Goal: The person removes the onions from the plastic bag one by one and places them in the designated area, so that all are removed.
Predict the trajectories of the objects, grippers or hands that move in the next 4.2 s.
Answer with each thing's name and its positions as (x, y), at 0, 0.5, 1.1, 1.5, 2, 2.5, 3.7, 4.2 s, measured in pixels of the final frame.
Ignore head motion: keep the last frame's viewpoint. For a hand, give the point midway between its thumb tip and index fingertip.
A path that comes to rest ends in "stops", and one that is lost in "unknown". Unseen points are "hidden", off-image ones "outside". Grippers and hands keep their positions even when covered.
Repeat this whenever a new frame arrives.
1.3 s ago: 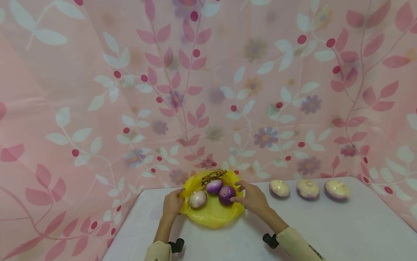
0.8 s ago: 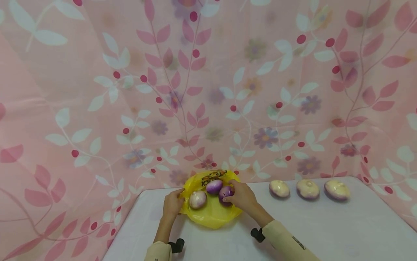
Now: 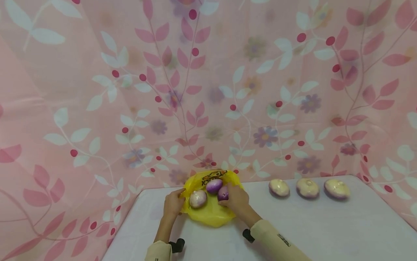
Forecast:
dark purple onion: (224, 194) (222, 195) (224, 192) (230, 191) (239, 192) (251, 194) (278, 205) (284, 205)
right hand: (222, 198) (220, 198) (221, 194) (226, 192) (236, 192) (247, 195) (275, 204) (284, 204)

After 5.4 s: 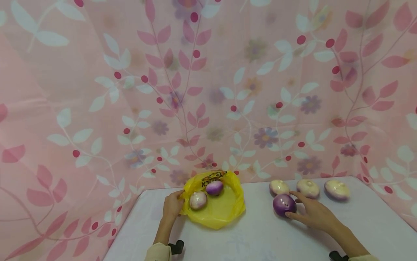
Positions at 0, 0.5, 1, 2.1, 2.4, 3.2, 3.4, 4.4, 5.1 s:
white onion with purple tinge: (198, 201) (198, 201) (198, 201) (198, 201) (198, 201) (198, 201) (198, 200) (198, 201) (207, 203)
right hand: (288, 204) (281, 195) (262, 195) (219, 194) (209, 195) (198, 200) (197, 199) (196, 201) (205, 202)

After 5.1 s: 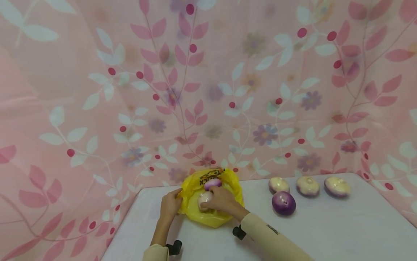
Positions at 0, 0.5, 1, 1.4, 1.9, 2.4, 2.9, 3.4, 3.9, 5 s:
white onion with purple tinge: (206, 201) (213, 200) (220, 200) (233, 199) (250, 193) (269, 189) (287, 189) (303, 192) (313, 200) (311, 205)
right hand: (203, 200) (210, 201) (217, 200) (231, 197) (248, 192) (269, 188) (289, 188) (305, 190) (315, 198) (314, 202)

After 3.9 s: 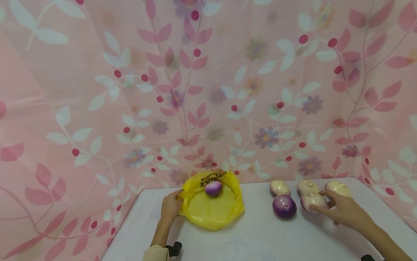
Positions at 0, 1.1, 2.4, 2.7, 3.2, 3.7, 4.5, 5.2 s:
right hand: (316, 201) (315, 205) (311, 194) (298, 191) (278, 190) (257, 189) (231, 187) (214, 188)

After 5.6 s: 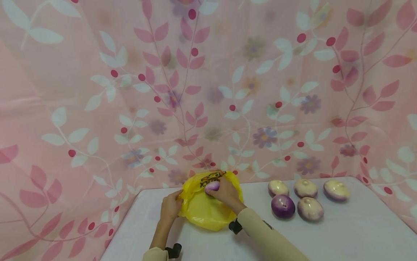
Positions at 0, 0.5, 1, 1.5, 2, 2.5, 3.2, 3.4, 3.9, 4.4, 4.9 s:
light purple and white onion: (212, 188) (212, 188) (212, 188) (212, 190) (213, 191) (215, 192) (223, 190) (228, 190) (244, 190) (258, 190) (278, 189)
right hand: (211, 188) (211, 188) (213, 186) (213, 188) (212, 192) (213, 191) (222, 192) (227, 192) (242, 192) (259, 191) (280, 189)

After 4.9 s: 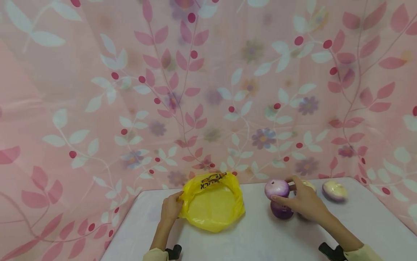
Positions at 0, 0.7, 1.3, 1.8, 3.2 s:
light purple and white onion: (277, 190) (302, 191) (322, 196) (335, 202) (337, 209)
right hand: (279, 190) (306, 192) (328, 196) (343, 202) (344, 209)

